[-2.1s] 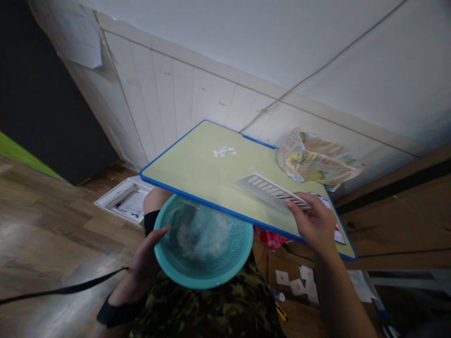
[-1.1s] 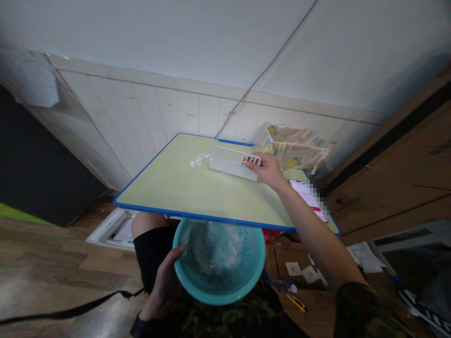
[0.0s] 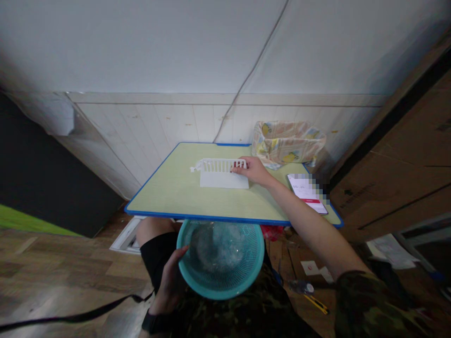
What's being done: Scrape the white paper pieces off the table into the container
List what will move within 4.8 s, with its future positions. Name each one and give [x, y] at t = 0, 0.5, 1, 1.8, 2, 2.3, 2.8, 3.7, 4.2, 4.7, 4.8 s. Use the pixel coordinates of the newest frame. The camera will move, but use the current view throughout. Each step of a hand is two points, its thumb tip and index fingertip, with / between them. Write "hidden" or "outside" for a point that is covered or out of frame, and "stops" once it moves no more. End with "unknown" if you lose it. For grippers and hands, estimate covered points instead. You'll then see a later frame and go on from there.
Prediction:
white slotted plastic scraper: [224, 175] [223, 176] [221, 176] [225, 175] [225, 173] [224, 177] [255, 190] [248, 202] [246, 195] [244, 197] [251, 186]
teal plastic basket bowl: [221, 253] [221, 251] [223, 248] [223, 250] [222, 250] [223, 250] [219, 250] [216, 250] [213, 248] stops
left hand: [191, 248]/[195, 248] [191, 246]/[196, 244] [190, 243]/[196, 242] [192, 244]/[199, 237] [192, 244]/[199, 238] [192, 244]/[198, 239] [187, 242]/[194, 236] [183, 243]/[191, 235] [180, 242]/[189, 237] stops
right hand: [232, 169]/[235, 168] [232, 171]/[234, 170] [231, 171]/[233, 169] [232, 170]/[235, 168] [233, 171]/[235, 168] [233, 171]/[234, 169] [264, 186]/[267, 183] [259, 196]/[261, 193] [256, 191]/[259, 187] [256, 191]/[258, 187] [262, 183]/[265, 179]

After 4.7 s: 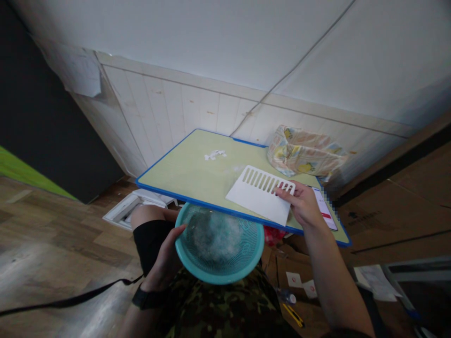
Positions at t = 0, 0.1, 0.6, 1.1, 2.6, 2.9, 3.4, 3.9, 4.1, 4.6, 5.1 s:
white slotted plastic scraper: [262, 194] [271, 186] [266, 181] [253, 192] [269, 160] [264, 162] [251, 163] [252, 169] stops
right hand: [277, 191]/[278, 188] [285, 185]/[287, 181] [277, 179]/[279, 178] [266, 188]/[267, 186] [277, 156]/[279, 156] [272, 162]/[273, 159] [262, 165]/[262, 166] stops

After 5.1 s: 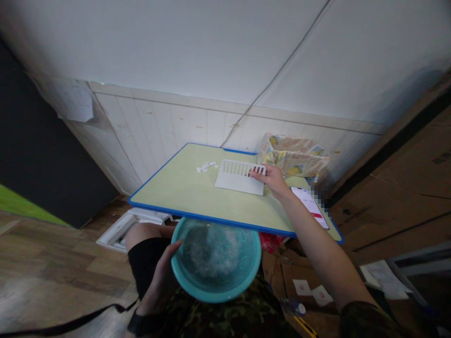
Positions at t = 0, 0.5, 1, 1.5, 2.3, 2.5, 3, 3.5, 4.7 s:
white slotted plastic scraper: [241, 177] [241, 179] [240, 179] [241, 179] [244, 183] [243, 185] [240, 192] [240, 189] [232, 194]
right hand: [251, 175]/[251, 174] [252, 175]/[252, 173] [250, 175]/[251, 173] [251, 175]/[250, 173] [252, 177]/[253, 176] [252, 179]/[253, 178] [250, 185]/[249, 184] [251, 182]/[249, 181] [244, 191]/[241, 189]

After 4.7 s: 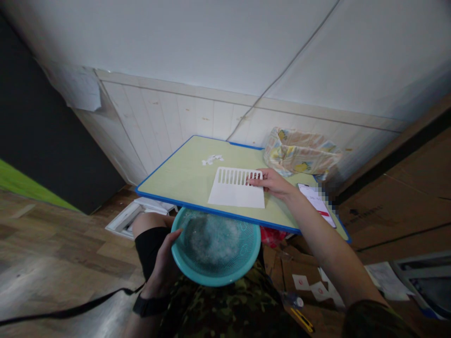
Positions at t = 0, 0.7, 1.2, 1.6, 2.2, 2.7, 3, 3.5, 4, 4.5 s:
white slotted plastic scraper: [238, 188] [251, 172] [249, 171] [247, 173] [249, 171] [246, 174] [247, 175] [252, 179] [251, 180] [248, 180]
right hand: [251, 184]/[248, 183] [262, 166]/[264, 166] [260, 166]/[260, 166] [258, 168]/[258, 167] [260, 166]/[260, 165] [258, 169]/[258, 168] [259, 169]/[258, 169] [261, 171]/[263, 171] [260, 171]/[261, 171] [258, 172]/[258, 172]

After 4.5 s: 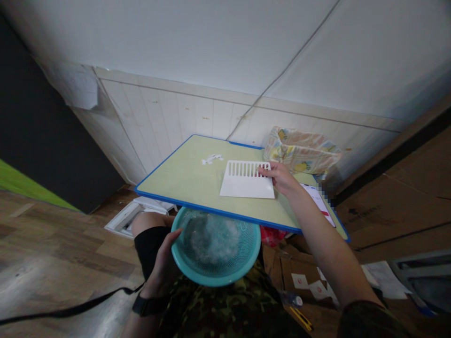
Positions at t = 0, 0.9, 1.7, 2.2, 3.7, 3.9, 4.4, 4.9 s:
white slotted plastic scraper: [248, 179] [245, 181] [243, 183] [242, 190] [244, 186] [246, 192] [241, 187] [248, 176]
right hand: [258, 171]/[258, 172] [256, 173]/[256, 174] [255, 177]/[255, 175] [254, 186]/[253, 184] [257, 181]/[257, 180] [259, 184]/[258, 183] [254, 183]/[253, 181] [260, 173]/[262, 173]

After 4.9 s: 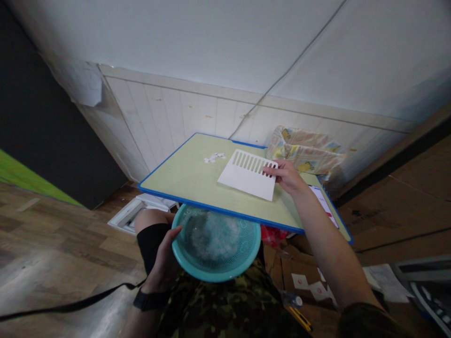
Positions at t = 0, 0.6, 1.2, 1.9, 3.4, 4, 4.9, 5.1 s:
white slotted plastic scraper: [250, 175] [248, 182] [244, 190] [254, 168] [249, 174] [249, 176] [252, 181] [250, 187]
right hand: [263, 172]/[264, 172] [260, 178]/[262, 178] [258, 185]/[258, 185] [265, 165]/[267, 167] [262, 169]/[263, 173] [261, 170]/[262, 173] [264, 173]/[265, 176] [262, 180]/[263, 181]

